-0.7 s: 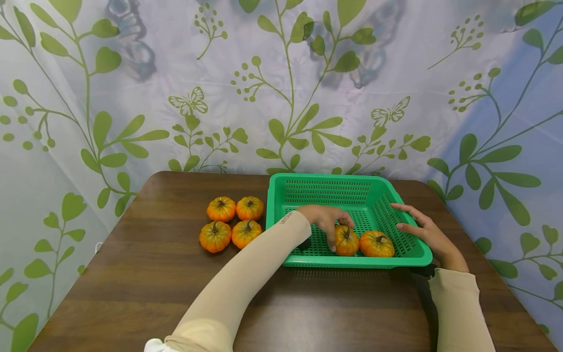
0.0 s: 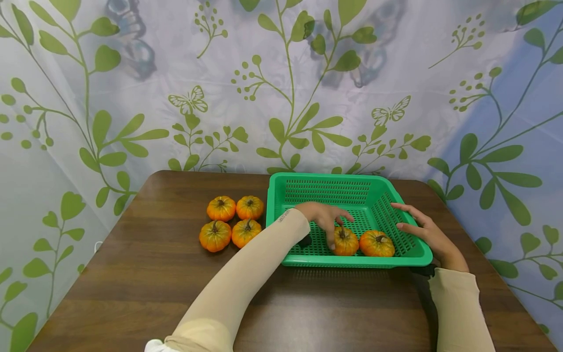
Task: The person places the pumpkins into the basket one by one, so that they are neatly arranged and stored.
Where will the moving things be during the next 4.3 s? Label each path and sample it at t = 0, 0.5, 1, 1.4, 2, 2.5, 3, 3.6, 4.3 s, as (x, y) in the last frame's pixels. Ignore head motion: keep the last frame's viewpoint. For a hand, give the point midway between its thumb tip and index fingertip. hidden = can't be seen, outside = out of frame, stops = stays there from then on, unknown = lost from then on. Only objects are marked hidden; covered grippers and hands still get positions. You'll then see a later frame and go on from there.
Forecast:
left hand: (351, 235) (356, 226) (363, 210) (361, 200) (342, 189) (309, 180) (287, 181) (267, 187) (244, 193)

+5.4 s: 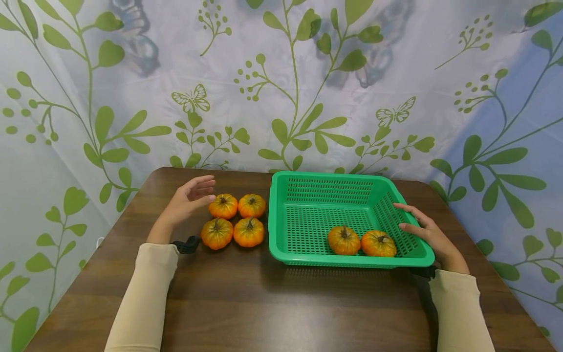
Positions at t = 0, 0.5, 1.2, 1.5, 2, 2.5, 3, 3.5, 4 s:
small orange pumpkin: (223, 206) (223, 206) (223, 206) (224, 206) (223, 206) (220, 204) (218, 204) (214, 199) (212, 192)
left hand: (217, 187) (214, 196) (221, 204) (222, 203) (222, 203) (221, 201) (219, 200) (213, 195) (211, 188)

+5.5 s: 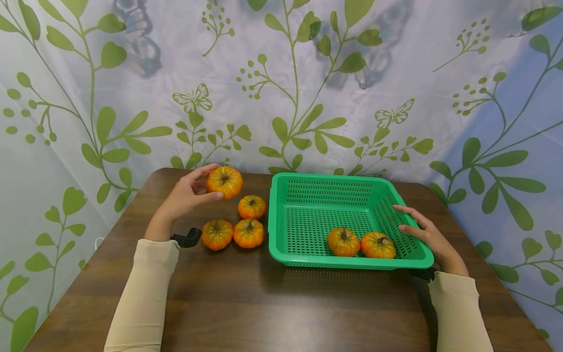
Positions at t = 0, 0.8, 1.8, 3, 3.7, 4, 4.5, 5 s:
small orange pumpkin: (225, 182) (242, 188) (267, 201) (289, 204) (303, 199) (310, 199) (319, 205) (322, 221)
left hand: (223, 180) (239, 184) (266, 199) (289, 200) (304, 192) (312, 192) (322, 199) (327, 216)

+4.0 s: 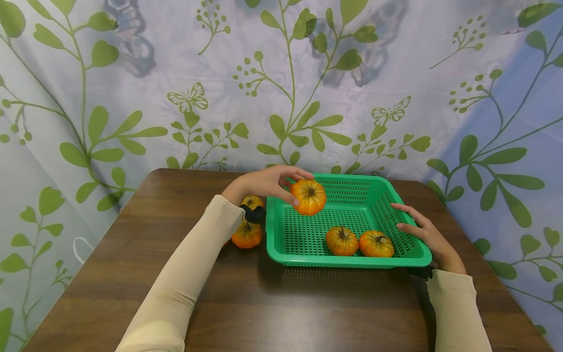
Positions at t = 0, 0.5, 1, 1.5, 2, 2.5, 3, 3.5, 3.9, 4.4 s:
small orange pumpkin: (308, 198) (317, 204) (320, 220) (316, 227) (310, 234) (310, 239) (306, 241) stops
left hand: (310, 191) (320, 198) (325, 215) (322, 221) (317, 228) (317, 233) (317, 233) (319, 220) (331, 205) (329, 187)

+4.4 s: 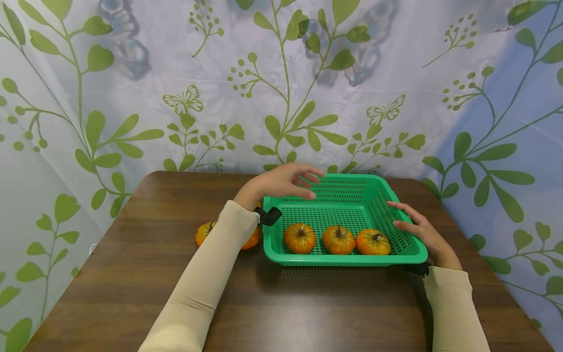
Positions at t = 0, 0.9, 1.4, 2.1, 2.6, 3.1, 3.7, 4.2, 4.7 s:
left hand: (324, 187) (303, 190) (287, 198) (259, 203) (239, 206) (228, 207) (219, 207) (211, 209) (213, 221)

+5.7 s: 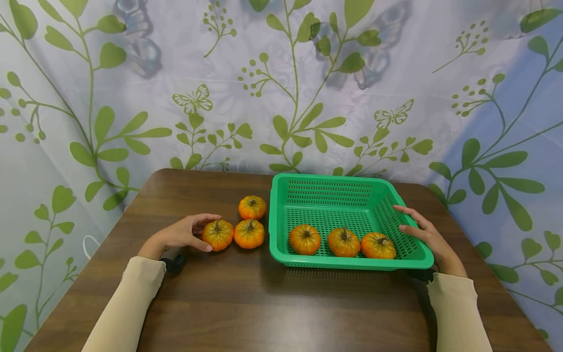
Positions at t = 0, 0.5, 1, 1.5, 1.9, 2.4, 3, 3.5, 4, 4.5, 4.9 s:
small orange pumpkin: (218, 235) (217, 235) (215, 231) (214, 220) (215, 216) (219, 212) (232, 212) (241, 209) (256, 204) (271, 199) (285, 193)
left hand: (220, 234) (220, 233) (217, 230) (217, 218) (217, 213) (221, 209) (234, 208) (244, 206) (259, 201) (275, 195) (287, 191)

